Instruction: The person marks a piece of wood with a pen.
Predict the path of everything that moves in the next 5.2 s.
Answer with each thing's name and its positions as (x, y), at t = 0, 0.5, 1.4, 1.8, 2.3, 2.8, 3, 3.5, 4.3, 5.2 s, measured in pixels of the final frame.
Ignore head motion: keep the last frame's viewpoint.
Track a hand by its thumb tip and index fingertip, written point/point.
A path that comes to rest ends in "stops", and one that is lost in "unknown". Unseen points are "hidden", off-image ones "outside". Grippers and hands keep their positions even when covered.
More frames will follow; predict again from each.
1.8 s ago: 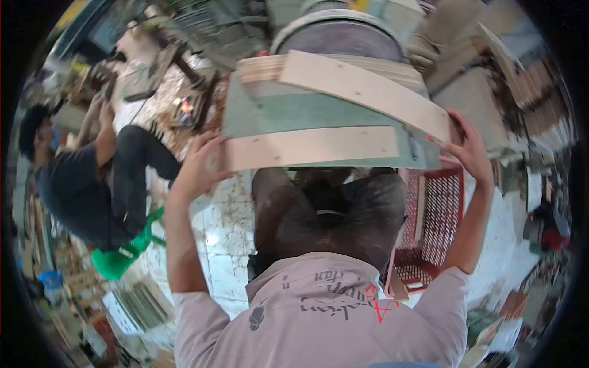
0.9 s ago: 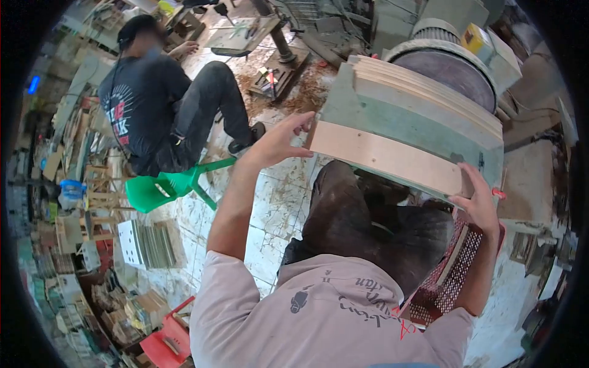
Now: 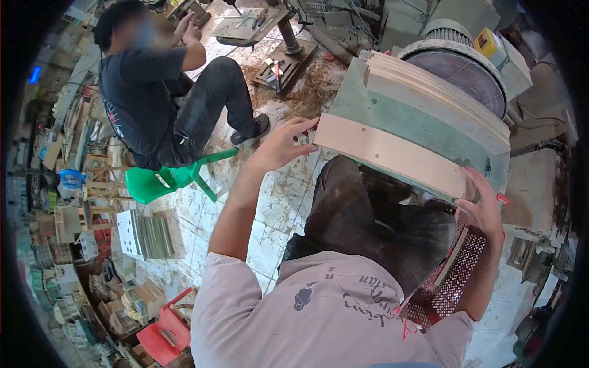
wooden template with rounded end: (396, 155) (395, 149) (404, 155) (408, 155) (417, 160) (414, 159) (415, 158) (403, 155) (416, 159) (413, 157)
left hand: (315, 152)/(317, 117) (319, 146)/(320, 115) (317, 147)/(318, 110) (320, 147)/(330, 117) (321, 138)/(329, 118) (301, 123)/(302, 115) (313, 126)/(310, 118) (312, 128)/(310, 119) (349, 154)/(361, 130) (348, 154)/(358, 131)
right hand: (458, 207)/(464, 168) (458, 202)/(462, 165) (458, 201)/(464, 168) (459, 201)/(465, 167) (455, 200)/(460, 168) (471, 191)/(476, 180) (477, 191)/(478, 184) (474, 191)/(474, 184) (463, 201)/(467, 174) (465, 202)/(467, 174)

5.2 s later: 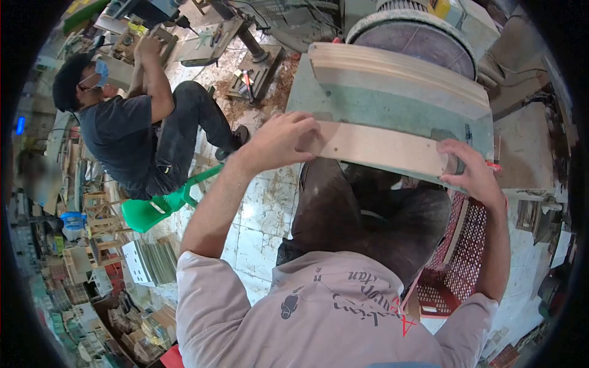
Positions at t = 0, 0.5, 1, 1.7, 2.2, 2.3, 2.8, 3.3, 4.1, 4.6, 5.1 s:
ballpoint pen: (468, 134) (468, 134) (468, 134) (468, 134) (468, 134) (468, 134) (468, 134) (468, 134) (468, 134) (465, 145) (481, 158)
left hand: (308, 157)/(314, 132) (299, 136)/(292, 112) (273, 133)/(273, 128) (275, 133)/(273, 121) (278, 133)/(276, 124) (276, 133)/(274, 127) (275, 133)/(272, 128) (387, 155)/(391, 140) (429, 177)/(440, 158) stops
right hand: (447, 181)/(443, 151) (447, 170)/(451, 147) (455, 165)/(457, 158) (454, 166)/(455, 157) (455, 163)/(455, 155) (455, 164)/(454, 156) (455, 166)/(456, 157) (456, 167)/(457, 158) (475, 167)/(477, 165) (468, 169)/(471, 170) (477, 166)/(472, 174)

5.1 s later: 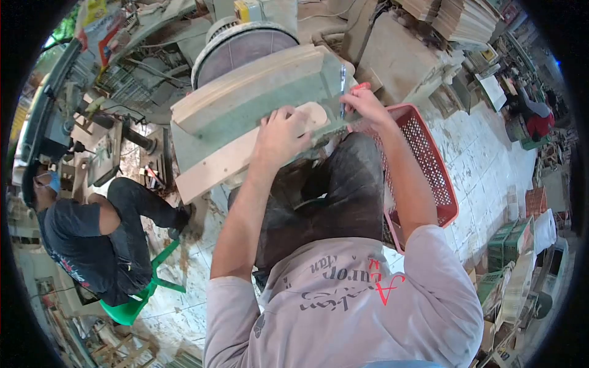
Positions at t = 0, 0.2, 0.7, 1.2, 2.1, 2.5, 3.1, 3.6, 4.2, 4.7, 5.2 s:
wooden template with rounded end: (247, 150) (244, 151) (244, 151) (246, 151) (266, 130) (265, 131) (265, 134) (265, 133) (266, 132) (267, 128) (268, 125)
ballpoint pen: (343, 90) (347, 90) (348, 91) (358, 87) (346, 82) (334, 76) (327, 74) (326, 74) (330, 76) (337, 80) (342, 81)
left hand: (308, 134)/(305, 113) (306, 134)/(303, 116) (307, 134)/(304, 116) (307, 135)/(304, 116) (315, 137)/(305, 121) stops
right hand: (343, 98)/(344, 107) (342, 96)/(343, 104) (342, 95)/(339, 103) (346, 87)/(342, 90) (327, 93)/(327, 92) (320, 94)/(322, 93) (315, 96)/(319, 96) (313, 97)/(317, 95) (314, 99)/(318, 96) (321, 102)/(325, 98) (325, 102)/(329, 98)

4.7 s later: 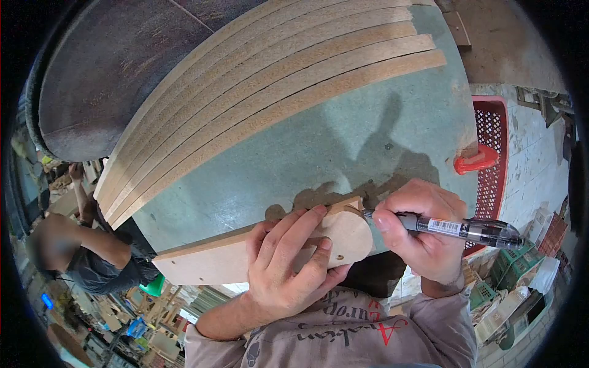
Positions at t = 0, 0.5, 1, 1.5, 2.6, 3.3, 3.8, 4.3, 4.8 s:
rectangular wooden plank: (239, 236) (235, 235) (230, 234) (226, 236) stops
ballpoint pen: (442, 226) (448, 230) (442, 249) (433, 274) (422, 275) (404, 301) (407, 297) (413, 292) (422, 278)
right hand: (373, 218)/(388, 210) (381, 226)/(395, 217) (384, 239)/(396, 229) (387, 262)/(404, 244) (382, 254)/(397, 241) (371, 280)/(384, 272) (371, 276)/(385, 267) (374, 270)/(388, 260) (380, 258)/(397, 243)

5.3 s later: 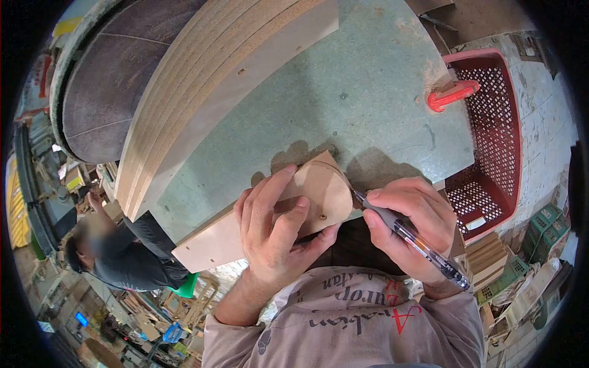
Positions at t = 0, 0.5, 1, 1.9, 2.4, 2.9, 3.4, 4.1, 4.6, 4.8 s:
wooden template with rounded end: (235, 235) (242, 235) (236, 209) (236, 207) (195, 166) (210, 159) stops
rectangular wooden plank: (227, 213) hidden hidden hidden (222, 243) (227, 242) (277, 288) (318, 327) (307, 314) (280, 192)
ballpoint pen: (412, 239) (420, 265) (452, 246) (414, 175) (392, 106) (404, 210) (542, 262) hidden hidden (502, 178)
left hand: (327, 222)/(305, 206) (336, 218)/(314, 203) (295, 259)/(268, 243) (177, 272)/(183, 261) (147, 246)/(147, 229) (184, 261)/(186, 249) (261, 271)/(262, 272) (310, 263)/(309, 253) (281, 262)/(280, 252) (239, 275)/(238, 265)
right hand: (368, 217)/(377, 196) (390, 250)/(398, 237) (414, 270)/(418, 223) (354, 202)/(362, 158) (301, 144)/(305, 93) (355, 235)/(354, 204) unknown

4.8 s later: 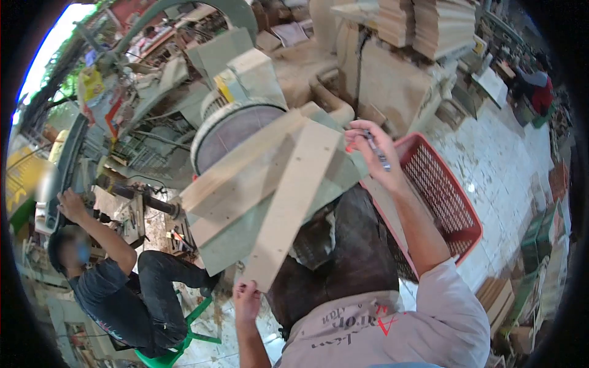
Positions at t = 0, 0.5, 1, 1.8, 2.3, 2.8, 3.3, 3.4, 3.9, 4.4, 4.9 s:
rectangular wooden plank: (291, 202) (252, 196) (426, 170) (423, 186) (423, 186) (421, 187) (410, 184) stops
ballpoint pen: (376, 151) (315, 173) stops
rectangular wooden plank: (244, 178) (244, 178) (244, 178) (244, 178) (244, 178) (244, 178) (244, 178) (244, 178) (244, 178) (244, 171) (240, 196)
left hand: (250, 283)/(251, 276) (228, 288)/(225, 273) (372, 236)/(371, 221) (380, 248)/(381, 231) (384, 247)/(383, 231) (383, 247)/(383, 231) (385, 241)/(386, 225) (383, 238)/(384, 223) (249, 184)/(239, 164) (236, 188)/(231, 179) (213, 221)/(210, 211)
right hand: (358, 134)/(353, 125) (324, 183)/(324, 167) (394, 221)/(398, 211) (436, 209)/(434, 209) (438, 210)/(436, 210) (440, 212)/(440, 212) (426, 218)/(426, 216) (422, 217)/(423, 213) (416, 196)/(416, 190) (415, 207)/(414, 200) (409, 183)/(407, 173)

